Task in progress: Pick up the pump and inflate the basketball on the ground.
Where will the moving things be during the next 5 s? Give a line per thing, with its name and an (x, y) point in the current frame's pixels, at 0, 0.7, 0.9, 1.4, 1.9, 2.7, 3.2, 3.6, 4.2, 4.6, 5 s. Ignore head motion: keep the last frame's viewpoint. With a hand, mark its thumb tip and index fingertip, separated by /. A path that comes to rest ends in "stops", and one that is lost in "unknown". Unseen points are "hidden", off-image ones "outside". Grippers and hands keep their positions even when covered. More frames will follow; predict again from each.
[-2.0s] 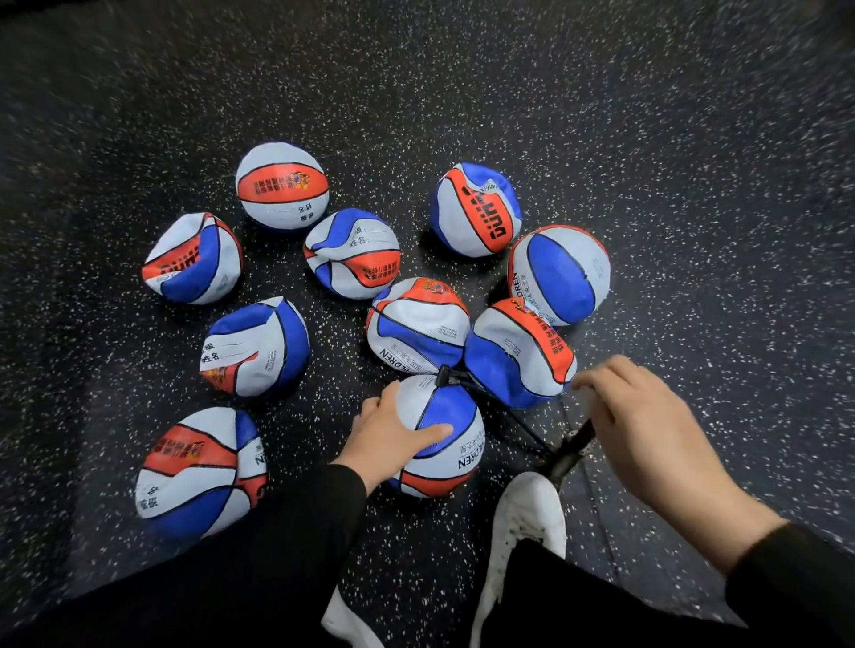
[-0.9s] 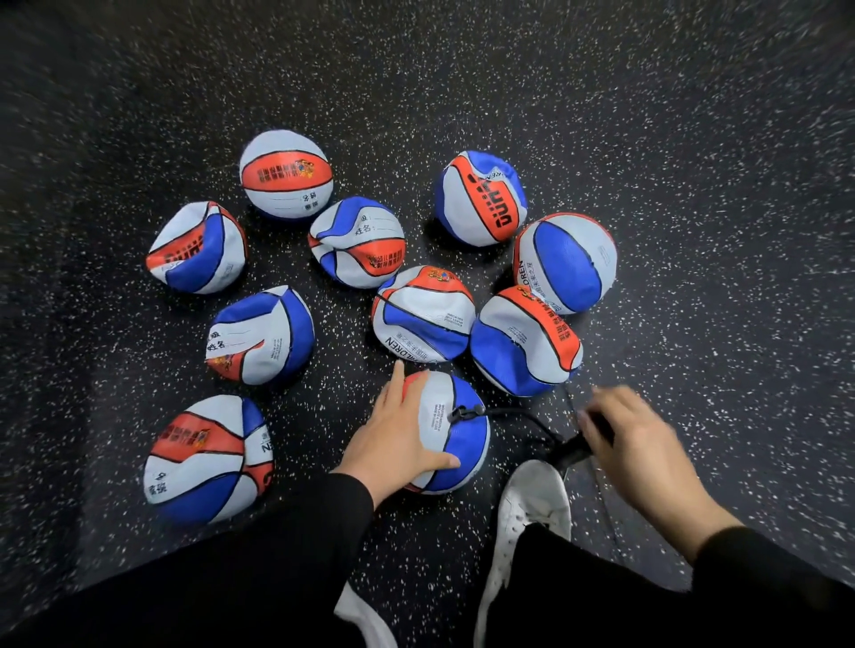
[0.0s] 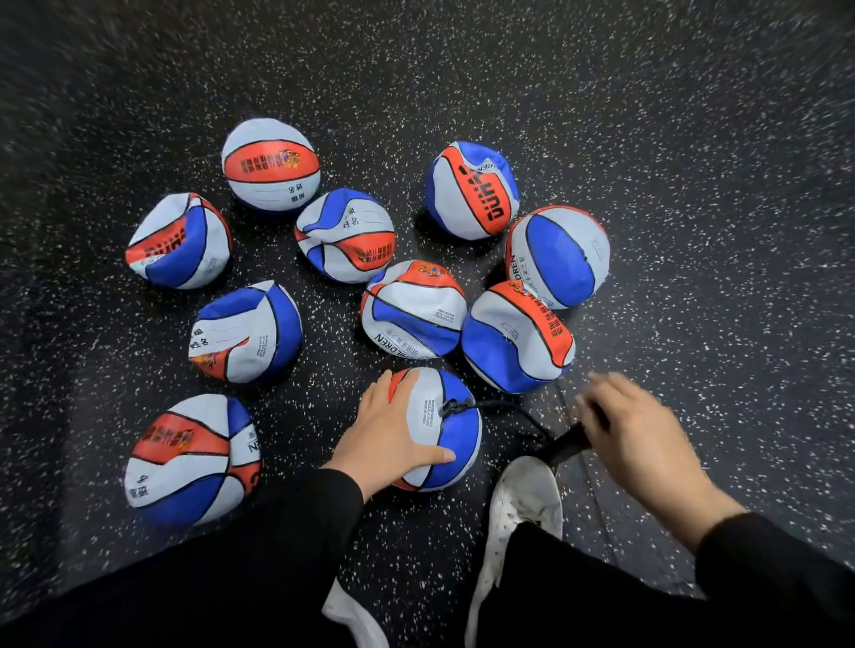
black hand pump with hose: (566, 445) (553, 450) (562, 439) (539, 442) (546, 447) (551, 452) (552, 453) (559, 445) (552, 451) (548, 453) (544, 455)
right hand: (582, 398)/(589, 411) (563, 435)/(572, 447) (582, 376)/(592, 388) (539, 449)/(551, 460) (557, 436)/(565, 444) (558, 445)/(566, 450) (562, 444)/(565, 446) (576, 396)/(575, 398) (539, 456)/(548, 445) (441, 402)/(464, 389) (436, 393)/(482, 399)

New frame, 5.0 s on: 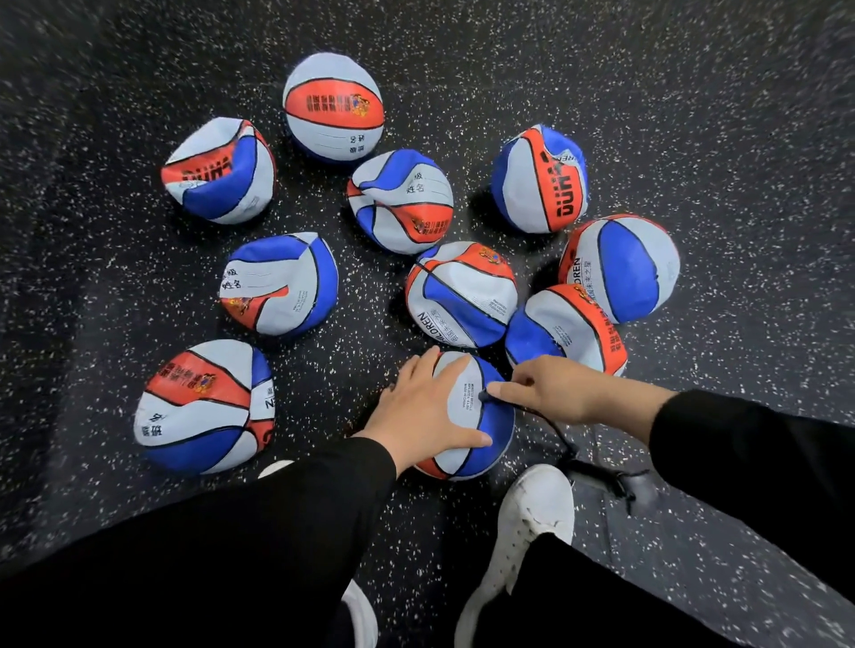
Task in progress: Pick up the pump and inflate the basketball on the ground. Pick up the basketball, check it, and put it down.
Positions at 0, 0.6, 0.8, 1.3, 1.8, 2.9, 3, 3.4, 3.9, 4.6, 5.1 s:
round red, white and blue basketball: (456, 415) (454, 417) (451, 416) (438, 414) (433, 408) (329, 169) (260, 125) outside outside outside (30, 59)
metal inflation needle: hidden hidden hidden (446, 389) hidden (402, 21) outside hidden hidden hidden hidden
left hand: (490, 439)/(466, 351) (487, 440)/(474, 352) (497, 421)/(491, 369) (467, 440)/(442, 345) (461, 422)/(426, 335) (184, 118)/(298, 161) (39, 11)/(238, 96) unknown
right hand: (486, 388)/(531, 403) (476, 401)/(490, 384) (486, 401)/(499, 394) (509, 368)/(527, 357) (442, 382)/(438, 383) (421, 28)/(403, 30) outside unknown

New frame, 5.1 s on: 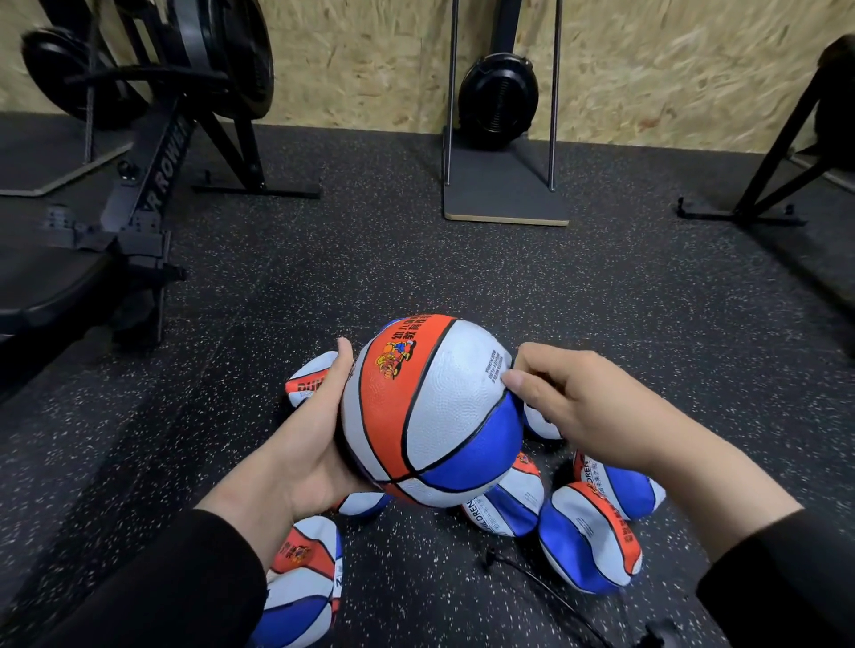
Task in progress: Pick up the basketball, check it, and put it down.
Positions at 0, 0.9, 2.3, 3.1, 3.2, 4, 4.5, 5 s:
round red, white and blue basketball: (432, 410) (441, 401) (445, 416) (410, 441) (401, 450) (486, 333) (479, 345) (481, 344)
metal inflation needle: hidden (510, 340) (543, 310) (467, 405) (451, 415) (511, 313) (502, 330) (507, 325)
left hand: (348, 337)/(415, 376) (358, 341)/(426, 375) (364, 358)/(427, 390) (336, 381)/(373, 407) (353, 390)/(369, 416) (476, 310)/(458, 318) (463, 340)/(460, 323) (461, 332)/(466, 321)
right hand: (508, 376)/(536, 399) (506, 356)/(515, 347) (565, 290)/(556, 309) (482, 397)/(458, 398) (462, 409)/(442, 413) (514, 308)/(509, 314) (508, 323)/(503, 331) (515, 318)/(510, 325)

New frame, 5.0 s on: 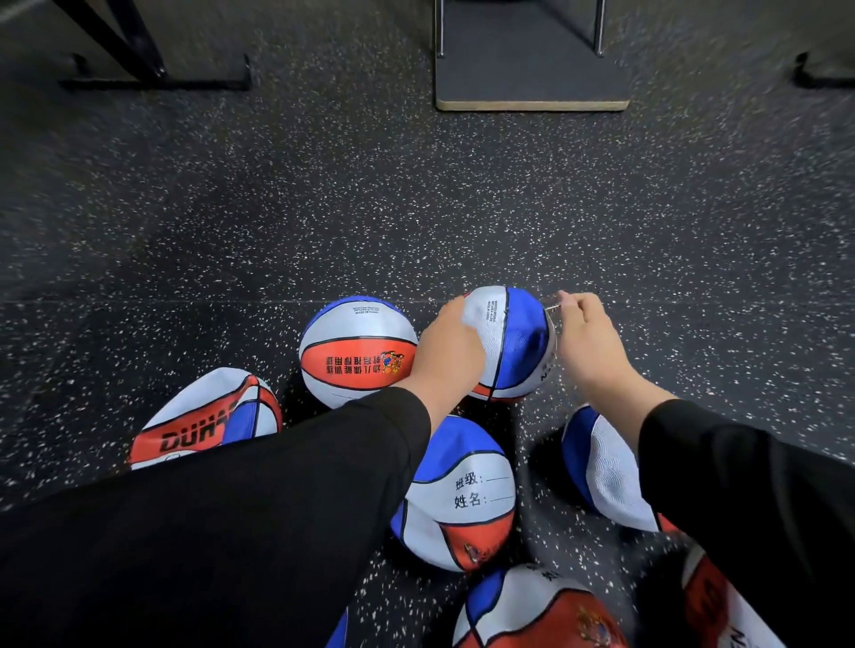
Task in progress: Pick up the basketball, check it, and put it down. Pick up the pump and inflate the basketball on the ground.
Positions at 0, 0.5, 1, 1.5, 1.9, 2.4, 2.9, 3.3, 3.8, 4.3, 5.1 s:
metal inflation needle: (552, 307) (620, 409) outside hidden outside outside outside outside outside stops
left hand: (459, 330)/(469, 301) (407, 386)/(434, 375) unknown
right hand: (571, 296)/(558, 308) (719, 385)/(690, 407) unknown

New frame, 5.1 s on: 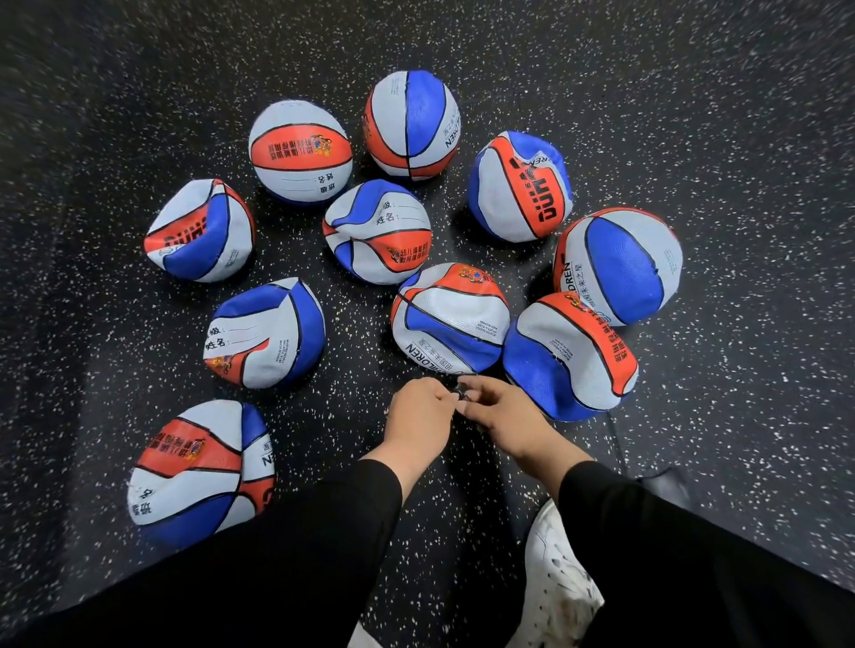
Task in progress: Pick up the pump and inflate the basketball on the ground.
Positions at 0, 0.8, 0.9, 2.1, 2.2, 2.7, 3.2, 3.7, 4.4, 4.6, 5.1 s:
black hand pump with hose: (648, 489) (646, 492) (646, 493) hidden hidden hidden (624, 574) stops
deflated red, white and blue basketball: (200, 472) (200, 472) (200, 472) (185, 478) (188, 478) (185, 461) hidden hidden hidden hidden hidden
left hand: (450, 392)/(452, 413) (433, 400)/(448, 384) (434, 397)/(450, 381) (218, 431)/(150, 431) (222, 439)/(178, 448) (229, 406)/(165, 435) unknown
right hand: (454, 410)/(455, 384) (461, 405)/(469, 380) (467, 401)/(481, 412) (455, 414)/(455, 405) (440, 407)/(439, 397) (234, 379)/(296, 368) unknown

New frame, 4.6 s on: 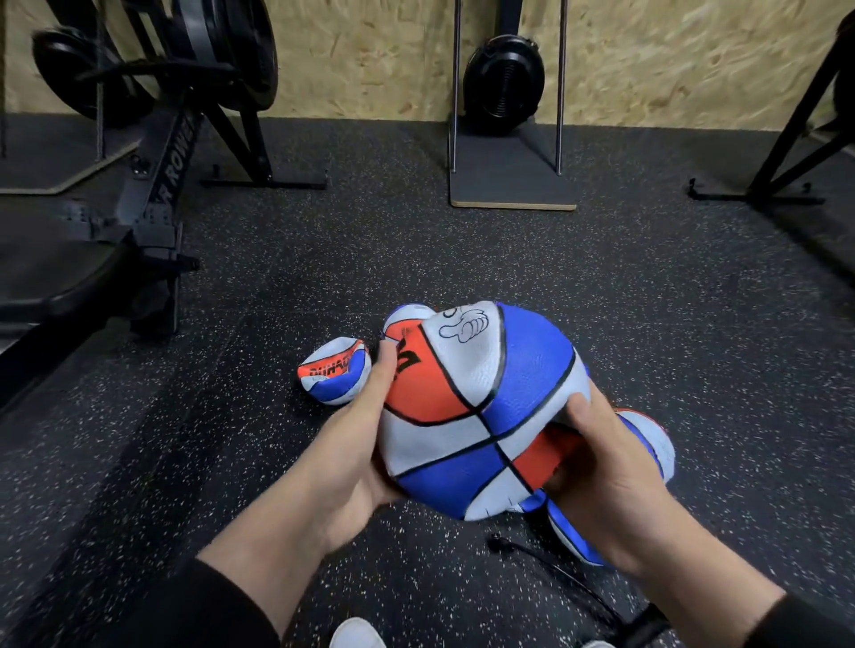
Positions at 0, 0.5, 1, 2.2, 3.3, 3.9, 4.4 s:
deflated red, white and blue basketball: (481, 408) (481, 395) (484, 385) (450, 381) (440, 386) (454, 392) (475, 391)
left hand: (400, 343)/(445, 363) (466, 475)/(413, 315) (460, 463)/(404, 313) (452, 398)/(394, 331) (389, 355)/(393, 337) (364, 336)/(402, 320) (384, 350)/(402, 329)
right hand: (551, 403)/(522, 356) (536, 413)/(523, 359) (530, 452)/(554, 334) (559, 359)/(516, 361) (511, 444)/(495, 352) (536, 384)/(489, 361) (582, 357)/(510, 354)

